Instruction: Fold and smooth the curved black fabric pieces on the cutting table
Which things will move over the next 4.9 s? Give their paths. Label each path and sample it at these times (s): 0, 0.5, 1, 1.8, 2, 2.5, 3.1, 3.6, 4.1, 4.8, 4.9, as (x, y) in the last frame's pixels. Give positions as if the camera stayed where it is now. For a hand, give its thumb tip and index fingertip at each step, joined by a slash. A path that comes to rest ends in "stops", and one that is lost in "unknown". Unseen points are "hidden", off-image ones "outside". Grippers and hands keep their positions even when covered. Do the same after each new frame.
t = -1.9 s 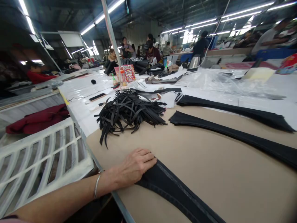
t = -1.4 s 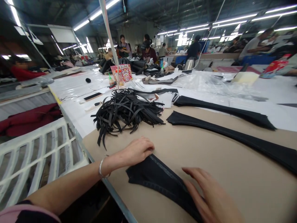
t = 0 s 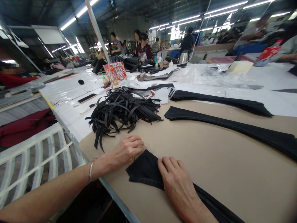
curved black fabric piece: (193, 195) (194, 196) (194, 196) (201, 201) (201, 201) (203, 202) (203, 204) (202, 202) (204, 204) stops
left hand: (142, 150)/(145, 153) (144, 158)/(152, 158) (140, 153)/(147, 154) (153, 165)/(165, 166) (154, 166)/(167, 167) (155, 167)/(168, 166) (156, 170)/(171, 169) (169, 177)/(181, 177) (170, 180)/(185, 177) (171, 184)/(188, 179) (172, 185)/(191, 181)
right hand: (166, 172)/(158, 169) (162, 171)/(158, 167) (162, 170)/(158, 167) (185, 178)/(179, 181) (187, 183)/(179, 182) (185, 182)/(181, 179) (192, 190)/(182, 180) (193, 189)/(186, 183) (207, 197)/(199, 193) (218, 208)/(204, 197) (216, 208)/(203, 196)

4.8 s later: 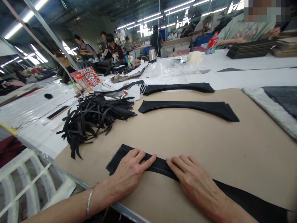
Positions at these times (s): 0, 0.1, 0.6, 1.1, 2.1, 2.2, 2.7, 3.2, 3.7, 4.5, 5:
curved black fabric piece: (167, 168) (168, 169) (168, 169) (176, 171) (183, 175) (183, 176) (183, 175) (191, 180) (190, 178) (193, 178) (193, 180)
left hand: (144, 165)/(156, 156) (145, 165)/(158, 156) (128, 155)/(136, 153) (159, 174)/(173, 162) (166, 175)/(184, 168) (167, 175)/(184, 170) (180, 180)/(198, 170) (184, 181)/(204, 176) (190, 182)/(209, 181) (209, 190)/(231, 186) (222, 190)/(230, 184)
right hand: (176, 168)/(167, 165) (176, 169)/(166, 164) (175, 172)/(167, 164) (179, 168)/(174, 166) (198, 181)/(192, 176) (198, 181)/(193, 177) (200, 180)/(194, 176) (239, 192)/(226, 186) (238, 198)/(228, 190) (277, 203)/(262, 201) (283, 207)/(264, 201)

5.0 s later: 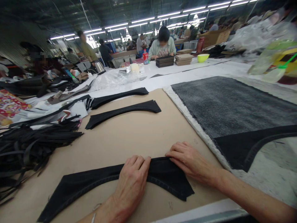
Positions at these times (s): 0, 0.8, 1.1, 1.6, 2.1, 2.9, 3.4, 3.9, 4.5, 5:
curved black fabric piece: (127, 170) (128, 170) (129, 170) (129, 170) (129, 170) (127, 170) (128, 170) (122, 171) (116, 172) (117, 174)
left hand: (146, 166)/(152, 158) (157, 158)/(164, 162) (157, 162)/(165, 161) (151, 168)/(160, 159) (152, 168)/(161, 160) (154, 168)/(162, 158) (156, 169)/(165, 157) (155, 168)/(164, 156) (154, 172)/(161, 161) (160, 164)/(164, 164)
right hand: (172, 157)/(166, 158) (170, 158)/(162, 158) (172, 159)/(166, 161) (173, 161)/(168, 161) (174, 161)/(168, 161) (183, 160)/(167, 153) (189, 164)/(170, 157) (185, 162)/(168, 158) (187, 151)/(174, 144) (182, 167)/(179, 166)

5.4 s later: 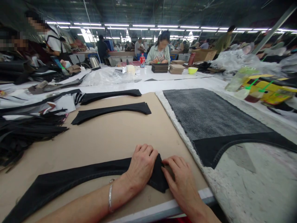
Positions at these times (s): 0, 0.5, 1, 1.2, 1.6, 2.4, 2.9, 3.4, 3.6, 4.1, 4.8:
left hand: (154, 158)/(156, 158) (156, 171)/(161, 163) (157, 173)/(160, 162) (156, 173)/(160, 162) (157, 173)/(160, 162) (157, 172)/(161, 162) (156, 172)/(161, 164) (155, 173)/(159, 162) stops
right hand: (166, 167)/(162, 166) (165, 154)/(161, 155) (164, 154)/(160, 155) (164, 154)/(160, 154) (164, 154)/(160, 157) (162, 150)/(162, 155) (163, 152)/(161, 157) (163, 152)/(161, 153) (166, 150)/(160, 148) (165, 156)/(159, 151) (168, 160)/(157, 155)

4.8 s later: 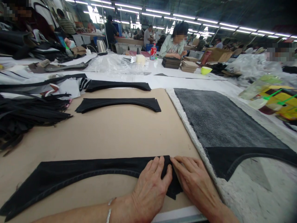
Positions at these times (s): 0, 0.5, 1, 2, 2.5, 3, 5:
curved black fabric piece: (110, 165) (109, 166) (109, 166) (109, 166) (110, 166) (110, 166) (115, 163)
left hand: (164, 179)/(171, 165) (167, 180)/(172, 166) (168, 180)/(173, 167) (164, 181)/(171, 166) (166, 180)/(172, 166) (166, 182)/(171, 166) (82, 167)/(96, 157)
right hand: (181, 167)/(170, 159) (176, 161)/(171, 155) (174, 156)/(172, 161) (173, 155)/(173, 160) (169, 153)/(171, 151) (170, 153)/(170, 149) unknown

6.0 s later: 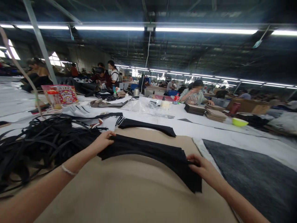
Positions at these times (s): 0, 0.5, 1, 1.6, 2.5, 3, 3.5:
curved black fabric piece: (144, 149) (149, 145) (146, 143) stops
left hand: (113, 141)/(115, 136) (124, 138)/(128, 135) (153, 165)/(154, 159) outside outside outside outside
right hand: (191, 164)/(186, 159) (178, 151)/(179, 148) outside unknown

